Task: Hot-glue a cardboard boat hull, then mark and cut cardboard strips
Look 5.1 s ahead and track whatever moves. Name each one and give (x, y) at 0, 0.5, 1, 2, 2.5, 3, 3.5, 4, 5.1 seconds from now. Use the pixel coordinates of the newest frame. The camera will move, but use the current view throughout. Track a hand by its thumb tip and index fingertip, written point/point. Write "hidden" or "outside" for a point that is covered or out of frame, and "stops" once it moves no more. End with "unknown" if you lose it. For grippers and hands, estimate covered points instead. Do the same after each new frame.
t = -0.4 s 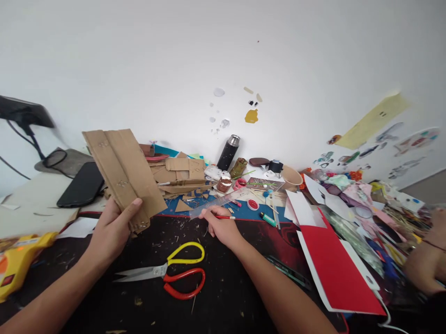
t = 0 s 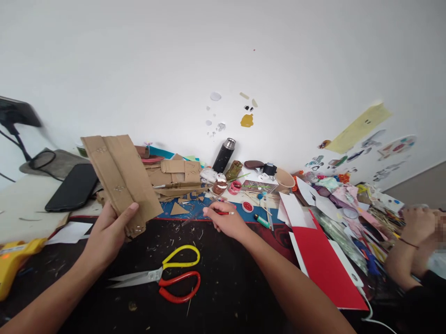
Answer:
layered brown cardboard piece: (123, 182) (96, 175) (102, 178) (111, 180) (110, 179) (117, 181) (116, 176) (148, 162) (191, 194)
red pencil with eraser: (222, 212) (216, 220) (210, 213) stops
scissors with red and yellow handles: (163, 276) (163, 276) (163, 276) (178, 272) (192, 214) (187, 218) (199, 216) (191, 223) (219, 199)
left hand: (142, 201)/(138, 190) (123, 191)/(113, 181) (126, 191)/(116, 182) (130, 193)/(124, 184) (131, 193)/(122, 185) (136, 197)/(125, 188) (137, 193)/(128, 182) (158, 168)/(154, 161) (194, 197)/(190, 199)
right hand: (201, 210)/(208, 219) (218, 212)/(211, 206) (188, 239)/(187, 227) (182, 294)/(175, 265) (202, 213)/(181, 220) (210, 205)/(165, 218) (208, 196)/(174, 212) (193, 215)/(169, 224) (223, 186)/(207, 189)

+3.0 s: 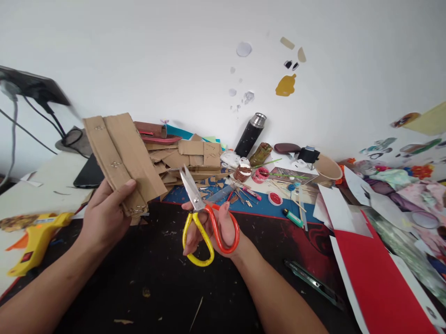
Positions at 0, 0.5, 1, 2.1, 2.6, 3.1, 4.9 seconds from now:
layered brown cardboard piece: (124, 161) (120, 155) (155, 138) (208, 181) (184, 154) (154, 120) (182, 143)
scissors with red and yellow handles: (202, 211) (217, 209) (207, 218) (242, 189) (231, 198) (203, 218) (201, 216)
left hand: (145, 180)/(136, 169) (145, 177)/(136, 162) (166, 147)/(164, 138) (211, 184)/(207, 186) unknown
right hand: (230, 197)/(179, 206) (228, 185)/(188, 200) (209, 209)/(182, 214) (248, 173)/(228, 176) (237, 185)/(211, 188) (183, 221)/(186, 215) (181, 219)/(189, 219)

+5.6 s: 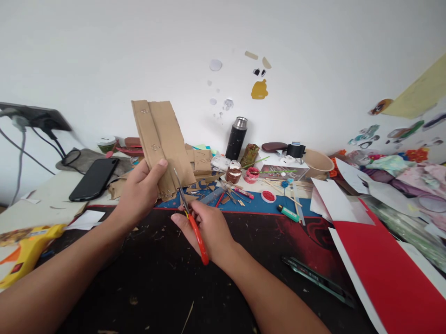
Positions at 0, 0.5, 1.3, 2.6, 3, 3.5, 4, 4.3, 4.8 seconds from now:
right hand: (167, 217)/(178, 219) (166, 217)/(181, 222) (172, 216)/(181, 221) (175, 217)/(184, 222) (159, 232)/(180, 221) (156, 236)/(181, 224) (158, 230)/(172, 216) (166, 220)/(176, 218) (165, 220)/(177, 220)

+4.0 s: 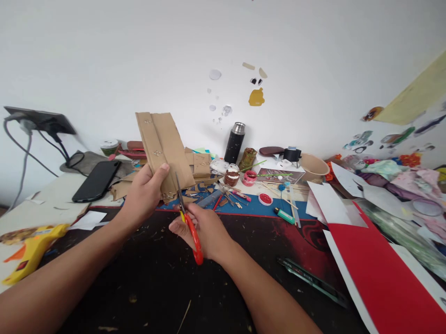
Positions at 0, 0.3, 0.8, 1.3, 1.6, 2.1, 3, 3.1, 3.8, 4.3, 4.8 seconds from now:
right hand: (158, 230)/(171, 217) (165, 221)/(175, 219) (165, 220)/(176, 221) (167, 220)/(176, 219) (167, 219)/(176, 219) (168, 218)/(178, 221) (170, 218)/(178, 222) (170, 218)/(177, 222) (184, 225)/(184, 225) (184, 225)/(183, 225) (179, 220)/(182, 222)

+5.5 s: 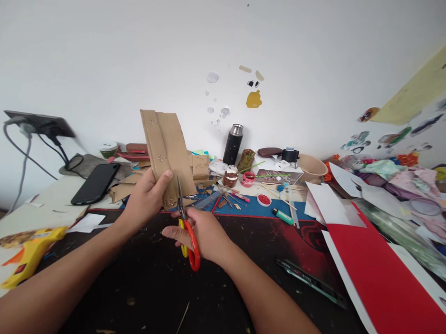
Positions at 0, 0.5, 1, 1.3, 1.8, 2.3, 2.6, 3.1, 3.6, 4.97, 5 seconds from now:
layered brown cardboard piece: (167, 155) (167, 156) (173, 159) (172, 162) (172, 164) (172, 165) (173, 165) (173, 164) (172, 164) (175, 166) (175, 166)
left hand: (175, 168)/(172, 173) (174, 167)/(172, 173) (180, 172)/(174, 180) (179, 171)/(178, 175) (178, 172)/(178, 176) (180, 173)/(178, 179) (180, 173)/(178, 178) (180, 173)/(178, 177) (177, 173)/(176, 178) (183, 174)/(179, 179) (183, 174)/(179, 179)
right hand: (153, 238)/(173, 223) (151, 246)/(169, 222) (159, 226)/(172, 222) (165, 221)/(179, 226) (163, 220)/(182, 229) (171, 217)/(187, 228) (178, 217)/(189, 228) (167, 221)/(180, 226) (157, 241)/(180, 226) (163, 222)/(175, 224) (164, 222)/(175, 224)

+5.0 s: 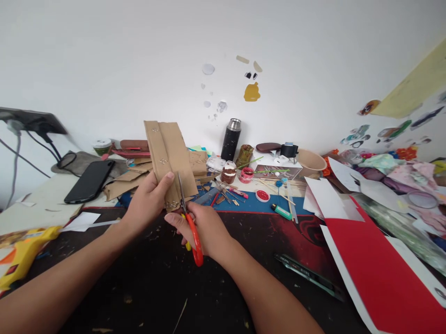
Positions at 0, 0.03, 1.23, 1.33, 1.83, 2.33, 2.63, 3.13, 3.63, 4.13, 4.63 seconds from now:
layered brown cardboard piece: (170, 162) (170, 162) (169, 164) (170, 164) (170, 165) (171, 165) (170, 165) (164, 161) stops
left hand: (178, 171)/(175, 176) (179, 171)/(175, 176) (178, 171)/(175, 177) (177, 171)/(176, 176) (177, 172)/(174, 181) (180, 173)/(172, 183) (180, 174)/(172, 183) (167, 159)/(169, 161) (166, 161)/(162, 163) stops
right hand: (159, 219)/(172, 221) (159, 219)/(172, 221) (169, 213)/(181, 226) (171, 213)/(180, 226) (169, 215)/(178, 226) (181, 219)/(180, 225) (184, 216)/(184, 224) (178, 214)/(184, 224) (154, 237)/(172, 221) (152, 237)/(171, 222) (160, 223)/(177, 226)

